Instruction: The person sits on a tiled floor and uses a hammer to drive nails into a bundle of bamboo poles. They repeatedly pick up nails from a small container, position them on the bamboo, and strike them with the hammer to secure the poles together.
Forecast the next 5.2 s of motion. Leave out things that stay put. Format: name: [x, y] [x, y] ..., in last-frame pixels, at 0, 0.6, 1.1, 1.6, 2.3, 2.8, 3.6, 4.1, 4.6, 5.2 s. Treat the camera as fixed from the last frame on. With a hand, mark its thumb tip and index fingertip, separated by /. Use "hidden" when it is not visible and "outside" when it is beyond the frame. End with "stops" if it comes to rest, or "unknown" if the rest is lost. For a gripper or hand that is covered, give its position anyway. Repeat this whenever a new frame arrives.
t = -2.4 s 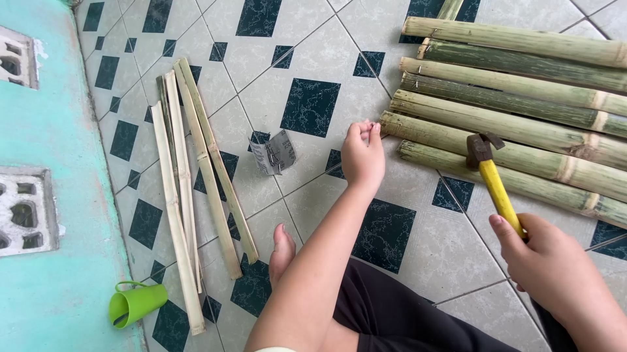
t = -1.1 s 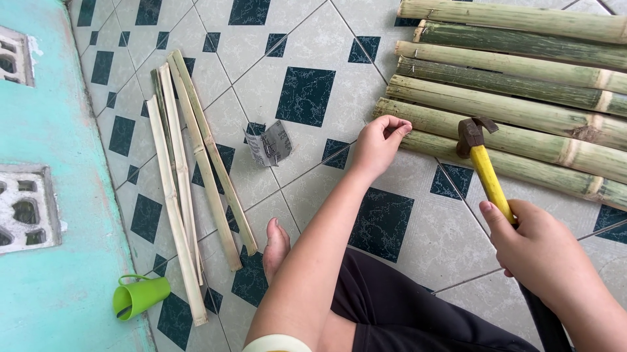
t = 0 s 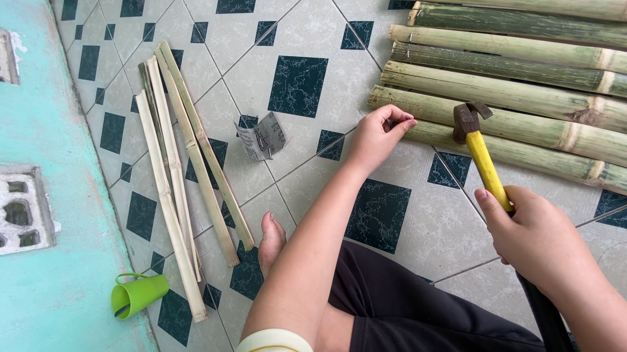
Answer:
claw hammer with yellow and black handle: [493, 183] [490, 184] [489, 185] [487, 185] [460, 200] [482, 192] [457, 174] [448, 177] [455, 167] [449, 171]
left hand: [414, 123]/[412, 124] [411, 124]/[401, 129] [414, 126]/[405, 126] [415, 126]/[407, 126] [412, 125]/[405, 128] [408, 129]/[403, 133] [404, 125]/[403, 125] [409, 129]/[408, 126] [406, 125]/[402, 127] [406, 128]/[408, 122]
right hand: [480, 193]/[494, 231] [476, 196]/[491, 229] [477, 197]/[493, 229] [473, 196]/[492, 227] [452, 216]/[472, 238] [474, 209]/[490, 234] [451, 187]/[468, 201] [443, 190]/[460, 205] [450, 180]/[466, 213] [448, 185]/[458, 208]

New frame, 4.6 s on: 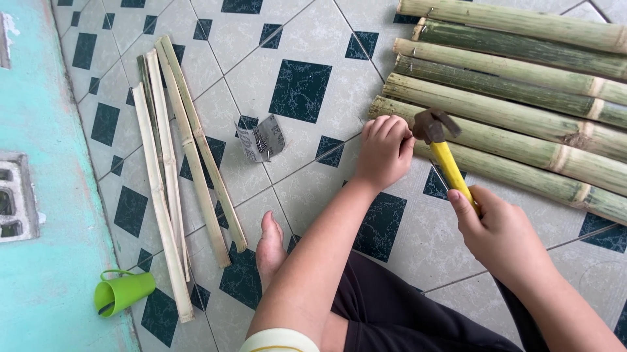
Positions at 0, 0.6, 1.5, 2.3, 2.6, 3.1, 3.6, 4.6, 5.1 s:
claw hammer with yellow and black handle: [458, 183] [452, 186] [451, 180] [487, 170] [472, 179] [455, 183] [449, 184] [443, 187] [445, 182]
right hand: [453, 195]/[465, 227] [450, 200]/[458, 221] [449, 195]/[460, 221] [483, 184]/[497, 213] [467, 196]/[479, 206] [449, 199]/[463, 213] [446, 201]/[456, 216] [441, 204]/[451, 222] [443, 200]/[452, 222]

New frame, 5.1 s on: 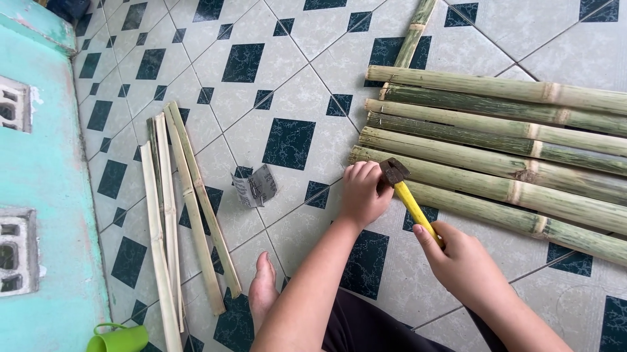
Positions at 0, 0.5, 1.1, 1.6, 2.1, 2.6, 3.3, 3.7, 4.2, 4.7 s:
claw hammer with yellow and black handle: [417, 214] [422, 216] [421, 216] [425, 217] [443, 211] [444, 217] [442, 217] [440, 218] [433, 221] [405, 223]
small metal nail: hidden hidden hidden hidden [371, 165] [372, 174] [374, 178] [376, 179] [378, 183] hidden
left hand: [392, 181]/[387, 176] [394, 181]/[389, 179] [392, 182]/[394, 178] [391, 183]/[393, 177] [373, 169]/[373, 160] [378, 177]/[375, 179] [380, 181]/[375, 185] [380, 181]/[376, 187] [381, 185]/[378, 187] [375, 187]/[379, 186]
right hand: [417, 230]/[427, 251] [419, 230]/[432, 252] [417, 229]/[429, 253] [422, 232]/[436, 256] [441, 224]/[454, 259] [437, 228]/[450, 254] [436, 229]/[450, 261] [436, 229]/[449, 261] [428, 235]/[444, 261] [404, 236]/[417, 261]

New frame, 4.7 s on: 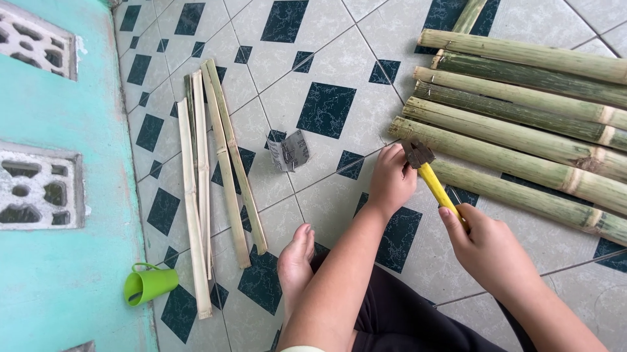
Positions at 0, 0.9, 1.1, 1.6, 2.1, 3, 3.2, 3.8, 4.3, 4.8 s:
claw hammer with yellow and black handle: [445, 200] [449, 196] [448, 196] [467, 189] [457, 194] [454, 188] [454, 186] [461, 183] [469, 188] [469, 180]
left hand: [412, 163]/[416, 162] [414, 164]/[409, 166] [414, 165]/[410, 166] [419, 163]/[411, 163] [427, 175]/[409, 151] [426, 174]/[395, 147] stops
right hand: [443, 213]/[455, 240] [449, 209]/[459, 235] [448, 209]/[457, 234] [467, 202]/[478, 241] [457, 208]/[465, 234] [454, 198]/[450, 228] [457, 199]/[452, 227] [463, 189]/[456, 224] [476, 183]/[461, 215] [474, 184]/[466, 218]

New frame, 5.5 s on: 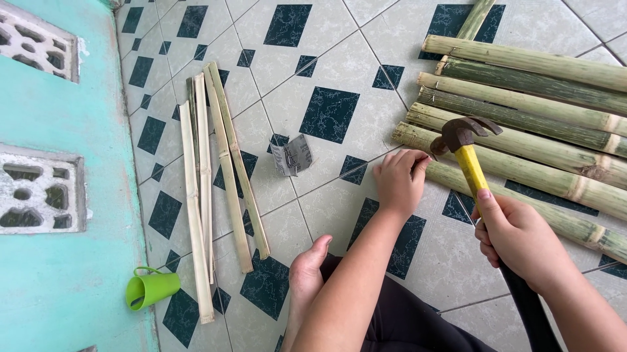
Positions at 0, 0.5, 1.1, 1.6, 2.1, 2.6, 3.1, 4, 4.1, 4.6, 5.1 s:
claw hammer with yellow and black handle: [479, 186] [481, 187] [457, 200] [462, 198] [467, 196] [465, 198] [469, 199] [460, 191] [457, 192] [459, 200] [457, 201]
small metal nail: [430, 157] [423, 163] hidden hidden [409, 175] hidden hidden hidden hidden hidden hidden
pale green bamboo pole: [541, 214] [541, 214] [543, 216] [542, 215] [543, 215] [550, 216] [554, 218] [553, 221] stops
left hand: [428, 160]/[425, 156] [426, 165]/[424, 159] [420, 166]/[422, 160] [430, 166]/[424, 161] [422, 168]/[422, 168] [424, 173]/[420, 177] [426, 173]/[420, 183] [428, 167]/[422, 175] [427, 169]/[425, 173] stops
right hand: [484, 191]/[475, 228] [486, 193]/[477, 229] [459, 212]/[469, 248] [463, 210]/[473, 245] [468, 209]/[478, 244] [468, 213]/[475, 245] [470, 212]/[479, 247] [463, 206]/[472, 241] [460, 208]/[469, 243] [458, 215]/[471, 250] [459, 218]/[471, 251]

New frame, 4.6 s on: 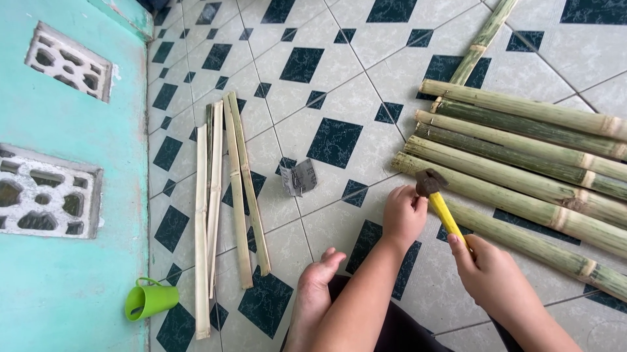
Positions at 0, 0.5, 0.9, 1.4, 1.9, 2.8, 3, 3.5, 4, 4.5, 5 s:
claw hammer with yellow and black handle: [452, 226] [450, 226] [449, 226] [452, 224] [448, 227] [449, 225] [448, 228] [447, 231] [465, 222] [465, 223] [464, 212]
pale green bamboo pole: [534, 247] [532, 247] [530, 252] [529, 250] [529, 248] [528, 254] [527, 253] [526, 258] [524, 257] [530, 259] [530, 259]
left hand: [422, 198]/[422, 201] [420, 198]/[419, 202] [422, 198]/[419, 202] [423, 197]/[420, 202] [421, 197]/[421, 198] [422, 199]/[421, 203] [422, 198]/[420, 202] [421, 201]/[420, 202] [430, 198]/[418, 206] [447, 210]/[399, 188] [447, 206]/[398, 186]
right hand: [451, 239]/[463, 273] [451, 242]/[462, 274] [450, 239]/[460, 274] [453, 237]/[462, 274] [449, 242]/[459, 271] [451, 239]/[460, 274] [448, 241]/[460, 273] [446, 246]/[459, 278] [465, 238]/[475, 272] [465, 236]/[472, 273] [465, 216]/[461, 249]

